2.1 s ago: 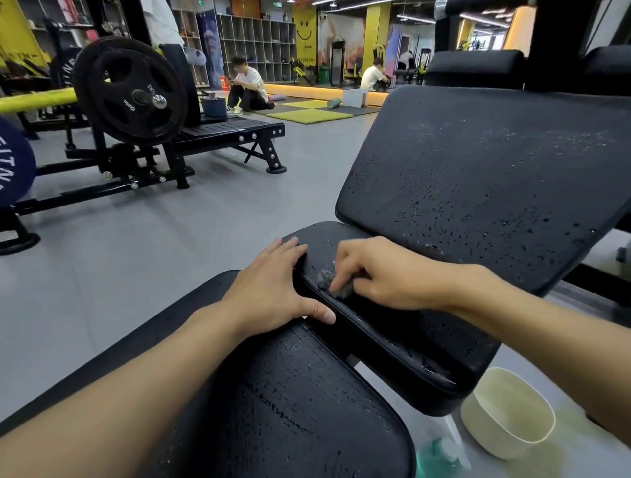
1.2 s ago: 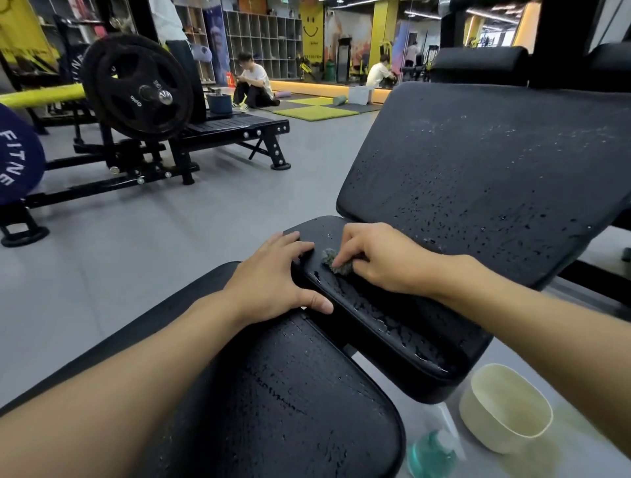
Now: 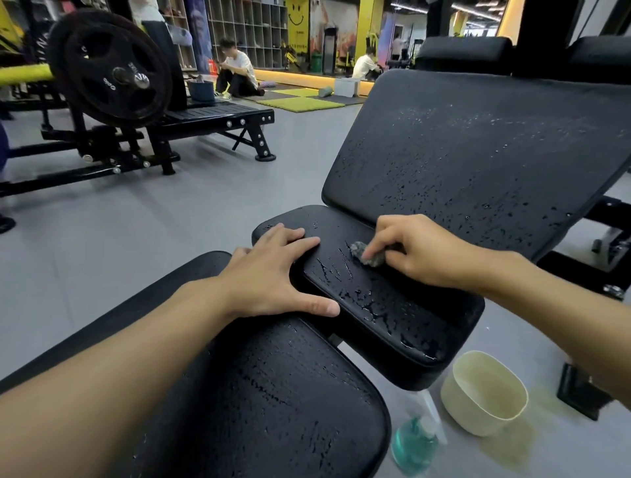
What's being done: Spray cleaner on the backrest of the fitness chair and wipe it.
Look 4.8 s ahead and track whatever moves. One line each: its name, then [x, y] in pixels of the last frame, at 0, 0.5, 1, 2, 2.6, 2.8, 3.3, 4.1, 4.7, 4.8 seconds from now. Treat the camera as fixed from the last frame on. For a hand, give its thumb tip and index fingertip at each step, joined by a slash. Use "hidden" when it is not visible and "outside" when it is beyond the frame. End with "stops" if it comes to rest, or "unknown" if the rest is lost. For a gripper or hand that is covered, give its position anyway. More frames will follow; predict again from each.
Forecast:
dark gray cleaning cloth: [366, 253] [364, 226] [398, 264] [378, 289] [354, 302] [350, 289] [400, 316] [397, 276] [426, 278] [409, 259]
left hand: [339, 308]/[320, 236] [341, 307]/[320, 234] [342, 306]/[328, 241] [353, 318]/[333, 247] [350, 318]/[331, 248] [349, 318]/[332, 248] [372, 351]/[346, 259] [386, 349]/[347, 253] stops
right hand: [388, 254]/[363, 262] [380, 228]/[356, 231] [421, 270]/[394, 278] [407, 291]/[374, 302] [380, 303]/[352, 315] [372, 289]/[345, 300] [428, 322]/[394, 333] [419, 277]/[394, 289] [447, 284]/[418, 291] [428, 260]/[401, 267]

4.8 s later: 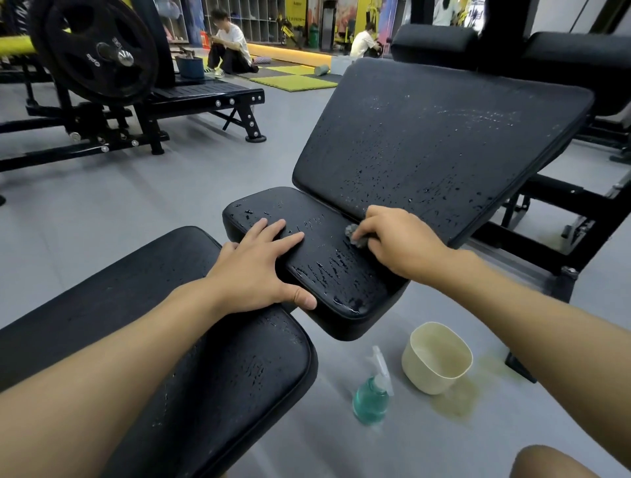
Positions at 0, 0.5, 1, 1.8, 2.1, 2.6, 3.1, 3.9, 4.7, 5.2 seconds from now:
dark gray cleaning cloth: [356, 236] [384, 245] [381, 256] [394, 246] [322, 278] [317, 260] [297, 245] hidden hidden hidden
left hand: [320, 304]/[304, 230] [321, 309]/[321, 245] [330, 318]/[325, 245] [331, 318]/[323, 245] [312, 304]/[303, 231] [282, 277]/[252, 224] [282, 271]/[248, 222] [279, 266]/[249, 218] [279, 267]/[242, 221] [280, 267]/[235, 214]
right hand: [372, 236]/[349, 242] [400, 250]/[377, 252] [395, 263]/[372, 258] [409, 250]/[392, 247] [330, 291]/[312, 291] [320, 269]/[304, 266] [300, 251]/[287, 251] [311, 205]/[303, 207] [305, 188]/[294, 188] [282, 187]/[280, 188]

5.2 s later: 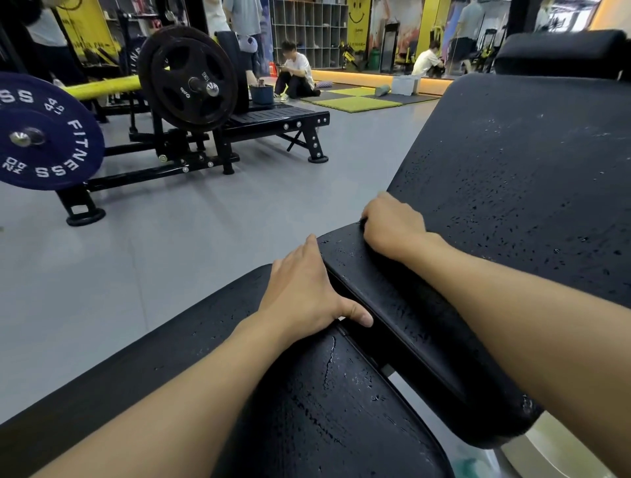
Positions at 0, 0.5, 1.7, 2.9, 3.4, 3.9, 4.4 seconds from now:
dark gray cleaning cloth: hidden [395, 281] outside outside outside outside outside
teal spray bottle: [471, 468] [471, 468] [471, 468] [475, 221] [516, 251] [464, 306] [430, 247]
left hand: [380, 325]/[322, 253] [367, 322]/[346, 241] outside/[528, 462] [530, 20]/[516, 40] [615, 64]/[602, 102] [556, 160]/[547, 186] [446, 139]/[428, 159]
right hand: [372, 221]/[367, 221] [409, 277]/[385, 278] outside/[614, 472] outside outside outside outside

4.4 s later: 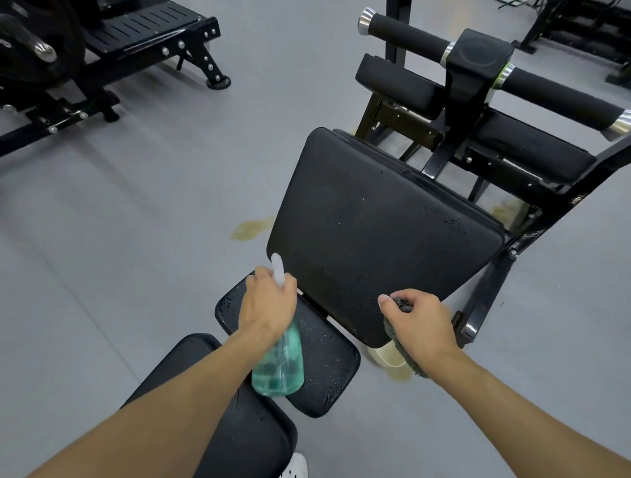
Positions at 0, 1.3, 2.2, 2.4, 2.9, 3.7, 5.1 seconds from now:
dark gray cleaning cloth: [400, 340] [332, 367] [317, 150] hidden hidden hidden hidden
teal spray bottle: [278, 347] [152, 383] hidden hidden hidden hidden hidden
left hand: [283, 273]/[276, 280] [232, 348]/[236, 341] [345, 214]/[320, 179] [344, 214]/[316, 178] [344, 213]/[315, 177] [343, 213]/[314, 180] [342, 210]/[311, 187]
right hand: [387, 291]/[388, 297] [303, 335]/[302, 327] [319, 148]/[318, 144] [308, 151]/[311, 149] [315, 140]/[313, 140] [327, 163]/[324, 161] [330, 183]/[328, 179]

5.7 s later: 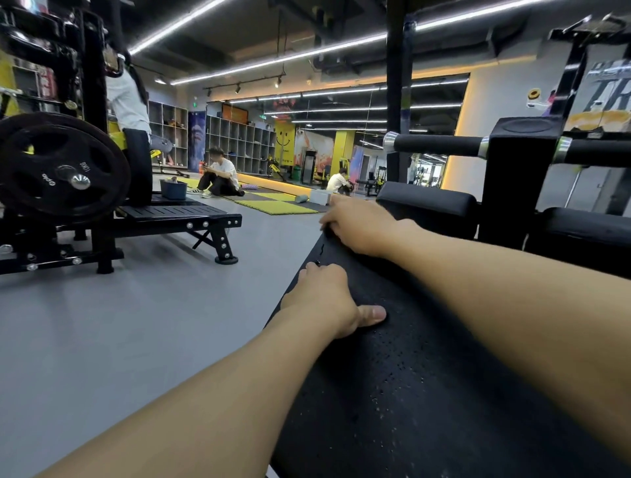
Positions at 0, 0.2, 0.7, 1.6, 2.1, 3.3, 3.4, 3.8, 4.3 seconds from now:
dark gray cleaning cloth: hidden hidden [410, 238] [451, 281] [504, 256] [579, 313] [596, 310] outside outside
left hand: [384, 309]/[336, 288] [382, 308]/[333, 287] [381, 308]/[327, 270] [442, 342]/[401, 290] [480, 346]/[392, 272] [571, 389]/[459, 278] [570, 389]/[459, 281] [567, 388]/[461, 292] [565, 383]/[463, 292]
right hand: [331, 224]/[319, 224] [332, 245]/[324, 251] [415, 230]/[399, 232] [464, 300]/[441, 293] [519, 264]/[494, 257] [617, 378]/[597, 354] outside/[596, 332] outside outside

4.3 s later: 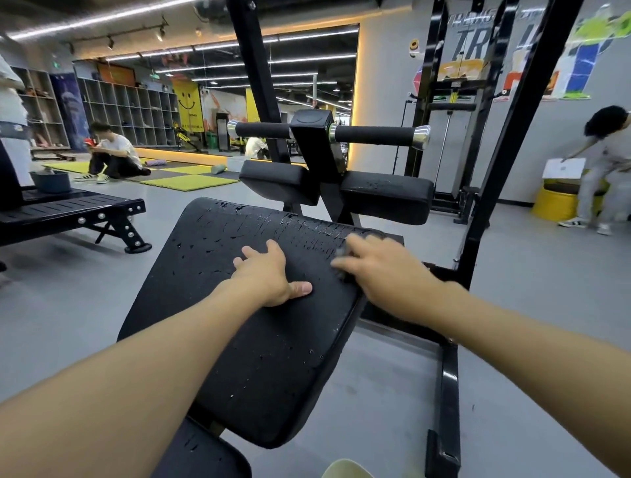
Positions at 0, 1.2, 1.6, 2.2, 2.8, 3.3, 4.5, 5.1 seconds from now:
dark gray cleaning cloth: [342, 258] [307, 278] [317, 240] hidden hidden hidden hidden hidden
left hand: [310, 284]/[267, 243] [276, 298]/[244, 257] [272, 299]/[238, 260] [257, 297]/[223, 265] [240, 299]/[222, 253] [240, 299]/[204, 258] [226, 296]/[185, 268] [225, 295]/[184, 267]
right hand: [363, 277]/[343, 268] [331, 296]/[319, 293] [335, 244]/[320, 235] [311, 246]/[304, 244] [282, 241]/[282, 244] [272, 240]/[271, 242] [240, 216]/[233, 216] [217, 215]/[211, 218]

